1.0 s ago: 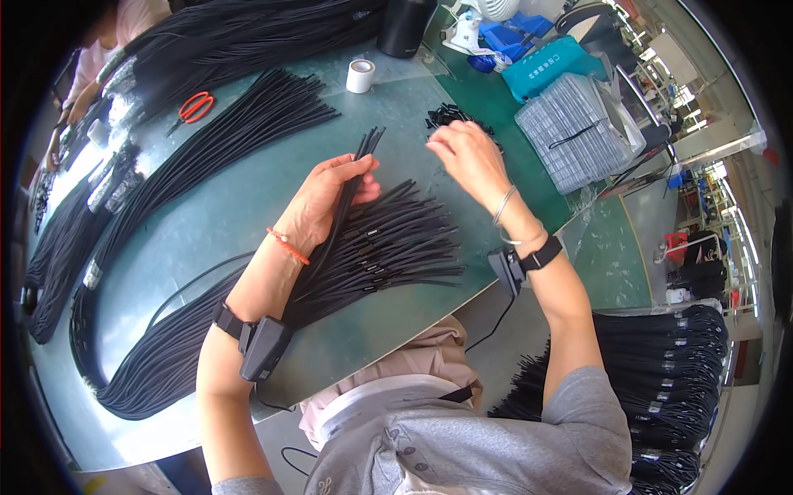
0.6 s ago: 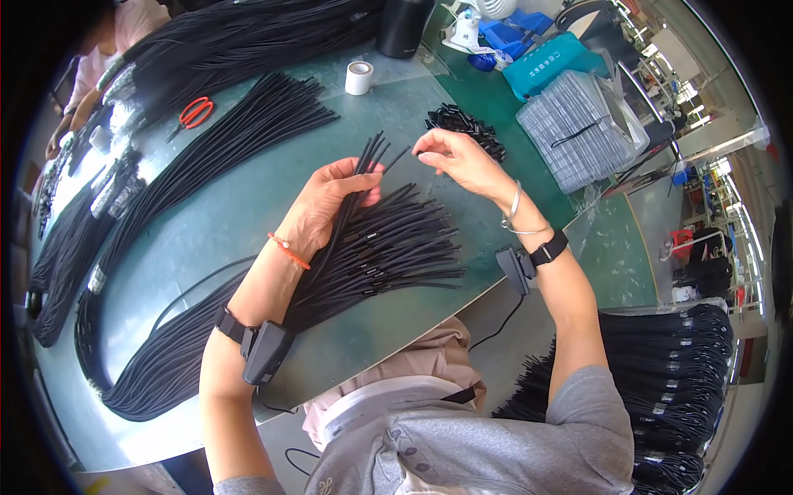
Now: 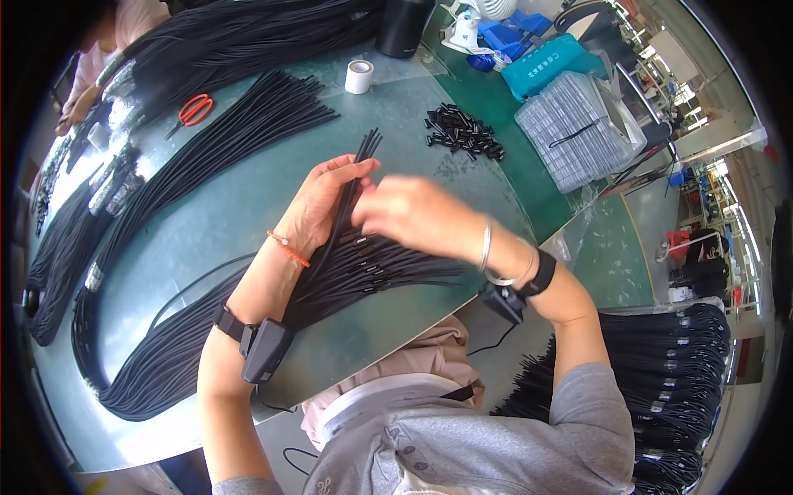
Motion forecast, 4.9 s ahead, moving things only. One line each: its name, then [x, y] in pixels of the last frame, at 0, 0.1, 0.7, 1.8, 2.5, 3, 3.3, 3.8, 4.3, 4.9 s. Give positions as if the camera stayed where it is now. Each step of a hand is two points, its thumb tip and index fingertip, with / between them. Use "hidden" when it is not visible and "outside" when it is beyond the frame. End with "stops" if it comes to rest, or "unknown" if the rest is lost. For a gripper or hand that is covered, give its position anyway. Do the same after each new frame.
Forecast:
left hand: [370, 161]/[377, 165] [368, 162]/[377, 166] [375, 169]/[377, 168] [376, 169]/[380, 168] [377, 166]/[380, 166] [373, 161]/[378, 160] [375, 166]/[379, 166] [376, 170]/[375, 166] [373, 170]/[377, 171] [382, 175]/[384, 172]
right hand: [375, 211]/[377, 204] [422, 147]/[428, 145] [410, 148]/[403, 142] [407, 148]/[398, 143] [413, 144]/[398, 139] [369, 214]/[370, 211] [432, 140]/[433, 133] [411, 141]/[401, 138] [387, 227]/[391, 217] [423, 158]/[421, 157]

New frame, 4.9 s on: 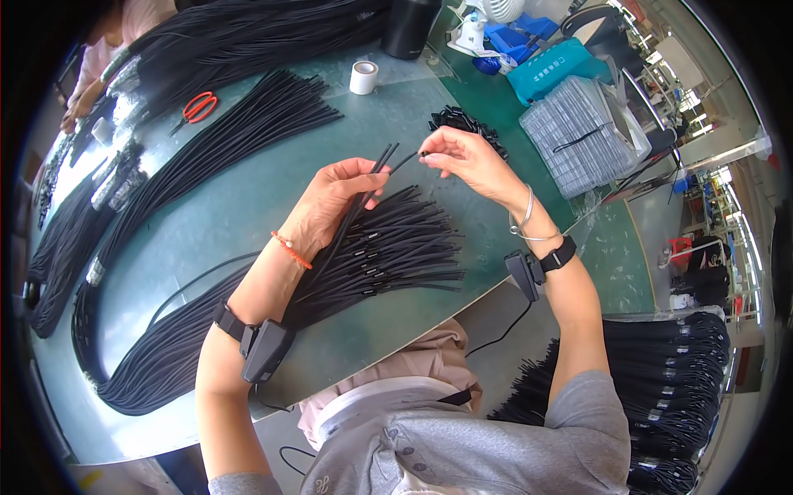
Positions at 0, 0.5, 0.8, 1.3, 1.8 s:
small black plastic sleeve: hidden hidden hidden [403, 147] [367, 251]
right hand: [426, 161]/[425, 159] [382, 240]/[376, 234] [453, 151]/[447, 141] [417, 144]/[410, 143] [380, 238]/[380, 231]

